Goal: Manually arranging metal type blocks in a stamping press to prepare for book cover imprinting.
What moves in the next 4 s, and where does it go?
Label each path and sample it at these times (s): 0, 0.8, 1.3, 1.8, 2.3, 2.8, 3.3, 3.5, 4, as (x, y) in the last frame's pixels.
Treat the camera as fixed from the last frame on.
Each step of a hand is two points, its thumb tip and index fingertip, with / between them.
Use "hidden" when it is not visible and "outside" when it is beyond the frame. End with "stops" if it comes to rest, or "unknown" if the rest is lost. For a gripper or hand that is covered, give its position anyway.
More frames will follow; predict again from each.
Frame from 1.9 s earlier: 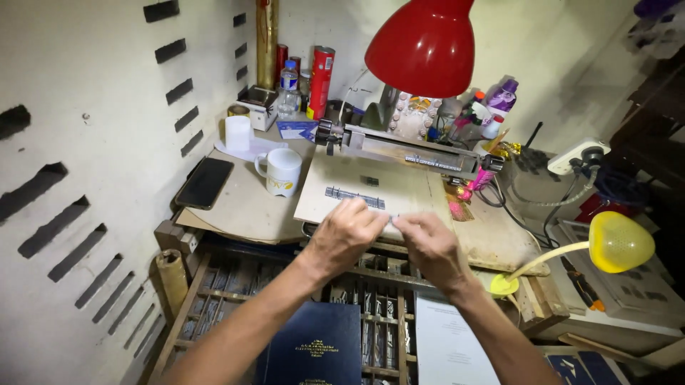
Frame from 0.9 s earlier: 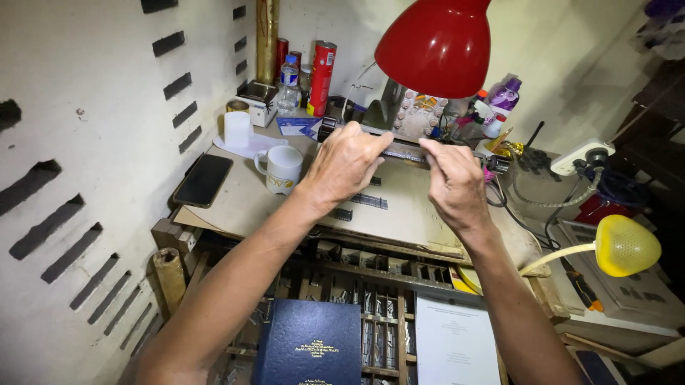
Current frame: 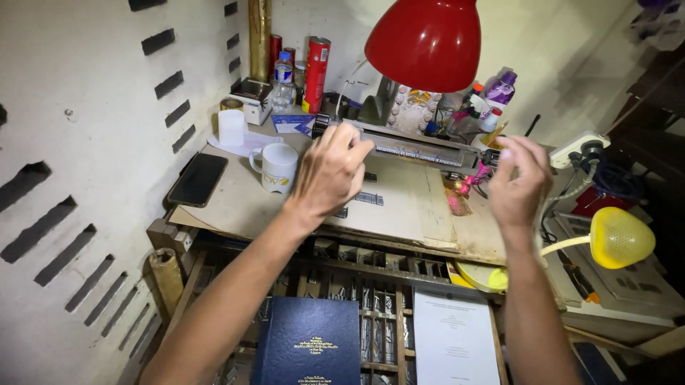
short row of metal type: (341, 212) (341, 212) (341, 212) (341, 212) (347, 217) (353, 221) (376, 145) stops
left hand: (349, 156)/(364, 154) (355, 168)/(365, 162) (370, 155)/(372, 156) (358, 164)/(364, 158) (332, 238)/(335, 220) (337, 222)/(337, 232) (362, 137)/(359, 146) (366, 142)/(361, 150) (366, 157)/(369, 142)
right hand: (511, 152)/(502, 140) (494, 159)/(490, 143) (445, 213)/(436, 209) (445, 216)/(438, 211) (343, 236)/(342, 213) (356, 232)/(350, 227) (378, 148)/(375, 145) (376, 149)/(375, 149) (399, 153)/(389, 137)

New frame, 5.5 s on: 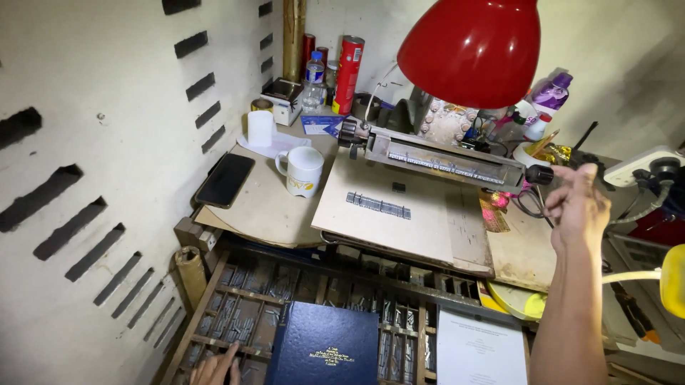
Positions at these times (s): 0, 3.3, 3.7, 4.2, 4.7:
silver metal padlock: hidden hidden hidden (312, 229) (364, 162)
left hand: (234, 361)/(237, 339) (253, 336)/(252, 324) (299, 258)/(299, 241) (311, 232)/(304, 236) (357, 106)/(353, 126)
right hand: (586, 166)/(553, 170) (477, 172)/(473, 171) (563, 173)/(559, 177) (547, 182)/(544, 166) (547, 188)/(549, 162)

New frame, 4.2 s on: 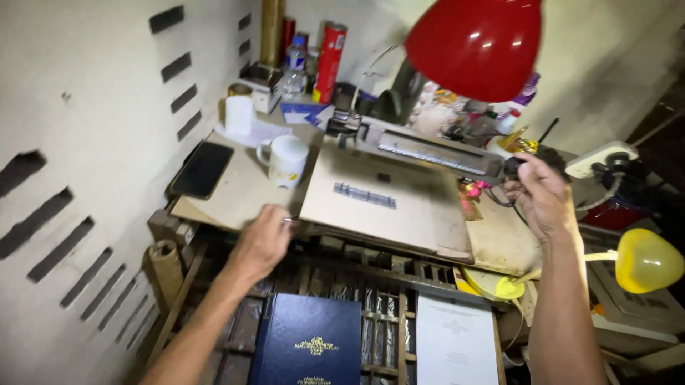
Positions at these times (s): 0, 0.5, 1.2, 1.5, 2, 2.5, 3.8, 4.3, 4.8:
silver metal padlock: (289, 221) (348, 151) (447, 135) (454, 142) (458, 141) (458, 141) (449, 134) (403, 109) (416, 128)
left hand: (288, 224)/(281, 228) (341, 92)/(337, 113) (452, 65)/(453, 86) (463, 78)/(465, 97) (467, 81)/(470, 99) (473, 82)/(476, 99) (458, 70)/(466, 84) (411, 39)/(421, 52) (431, 55)/(441, 66)
right hand: (518, 173)/(515, 157) (518, 179)/(520, 154) (517, 177)/(522, 154) (521, 173)/(519, 151) (528, 161)/(519, 179) (529, 164)/(512, 155) (524, 159)/(508, 161) (524, 160)/(511, 167) (524, 161)/(512, 166)

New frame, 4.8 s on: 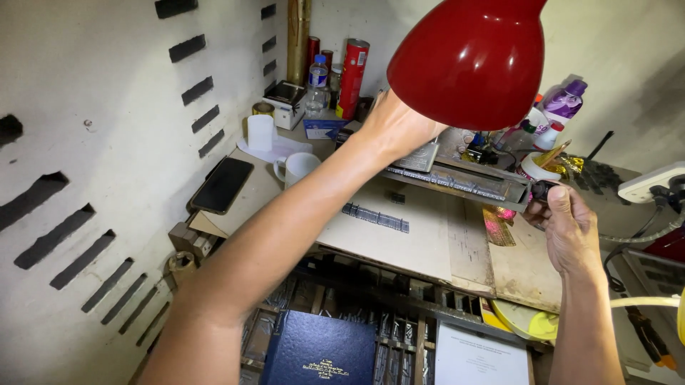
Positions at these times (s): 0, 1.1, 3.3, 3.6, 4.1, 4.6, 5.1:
silver metal padlock: (418, 156) (395, 163) hidden hidden hidden hidden (454, 181)
left hand: (434, 78)/(446, 89) (417, 94)/(419, 107) (441, 103)/(443, 111) (490, 113)/(489, 119) (499, 127)/(498, 133) (494, 112)/(493, 118) (478, 116)/(479, 121)
right hand: (557, 191)/(543, 195) (551, 186)/(539, 197) (557, 173)/(536, 194) (559, 174)/(536, 194) (554, 176)/(540, 193) (553, 187)/(549, 174) (551, 187)/(549, 174)

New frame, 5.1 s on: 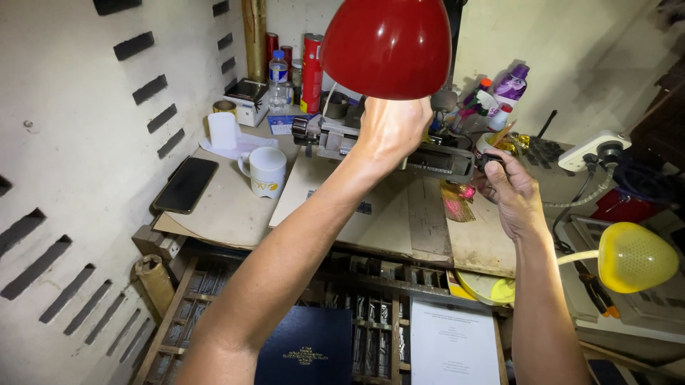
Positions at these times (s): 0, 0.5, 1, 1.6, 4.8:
silver metal padlock: (405, 161) (397, 144) (404, 149) (405, 147) (410, 152)
left hand: (419, 98)/(422, 103) (402, 77)/(406, 84) (407, 90)/(412, 95) (408, 89)/(412, 94) (432, 88)/(437, 93)
right hand: (492, 161)/(490, 150) (491, 162)/(488, 151) (485, 174)/(486, 162) (398, 168)/(393, 167) (493, 157)/(480, 155)

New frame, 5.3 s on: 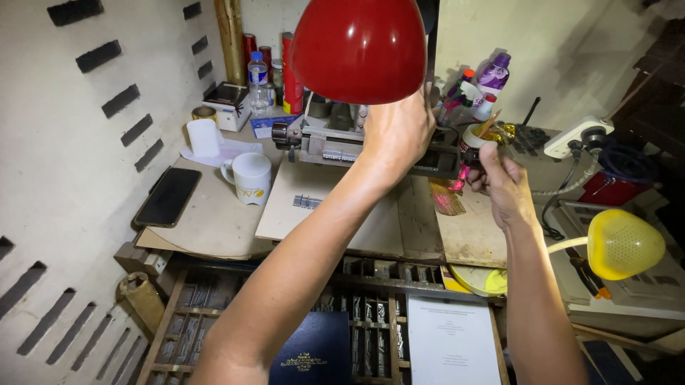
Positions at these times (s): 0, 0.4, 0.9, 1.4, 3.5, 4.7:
left hand: (417, 104)/(418, 101) (419, 93)/(417, 93) (420, 89)/(418, 94) (420, 89)/(418, 96) (222, 197)/(228, 204) (282, 104)/(294, 123)
right hand: (487, 144)/(471, 156) (478, 155)/(472, 146) (482, 149)/(469, 157) (480, 147)/(466, 153) outside (434, 167)/(431, 168)

